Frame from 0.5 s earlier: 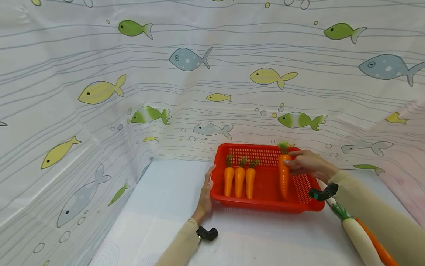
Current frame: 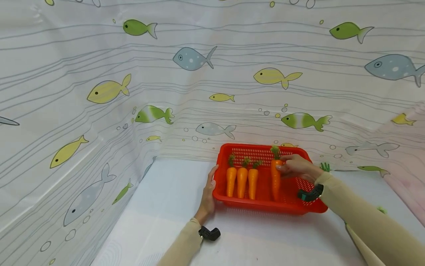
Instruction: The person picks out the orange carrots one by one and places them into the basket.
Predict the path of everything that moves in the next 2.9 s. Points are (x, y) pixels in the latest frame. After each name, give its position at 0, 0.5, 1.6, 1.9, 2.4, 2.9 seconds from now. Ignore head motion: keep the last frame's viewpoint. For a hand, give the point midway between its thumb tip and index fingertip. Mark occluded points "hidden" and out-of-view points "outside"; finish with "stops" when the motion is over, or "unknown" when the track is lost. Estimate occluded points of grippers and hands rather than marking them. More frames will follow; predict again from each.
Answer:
orange toy carrot with green top: (276, 178) (267, 181) (265, 184) stops
right hand: (275, 164) (266, 171) (263, 175) (261, 178) (261, 177) (265, 173)

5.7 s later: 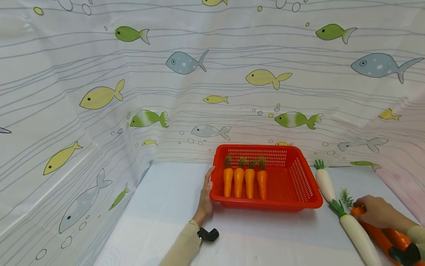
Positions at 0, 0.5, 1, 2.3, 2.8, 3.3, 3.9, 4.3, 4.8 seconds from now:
orange toy carrot with green top: hidden hidden (364, 206) (324, 171) (303, 170) (284, 177) (277, 179) (274, 180) (274, 182)

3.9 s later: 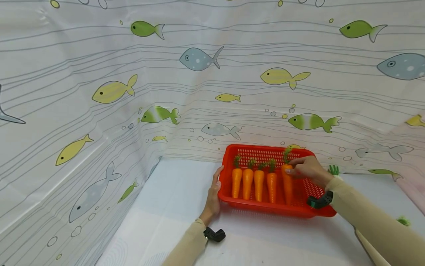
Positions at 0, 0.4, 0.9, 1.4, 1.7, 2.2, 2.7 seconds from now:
right hand: (285, 168) (283, 169) (282, 173) (279, 175) (277, 177) stops

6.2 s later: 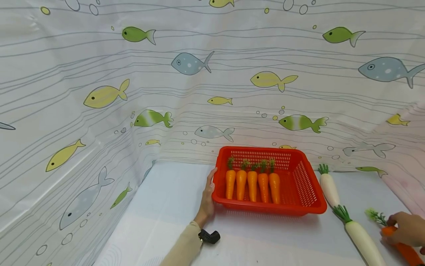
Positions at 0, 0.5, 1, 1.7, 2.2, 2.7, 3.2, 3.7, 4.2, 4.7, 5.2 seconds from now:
orange toy carrot with green top: hidden hidden hidden (359, 200) (340, 187) (327, 179) (318, 172) (297, 177) (288, 181) (287, 184) (288, 185)

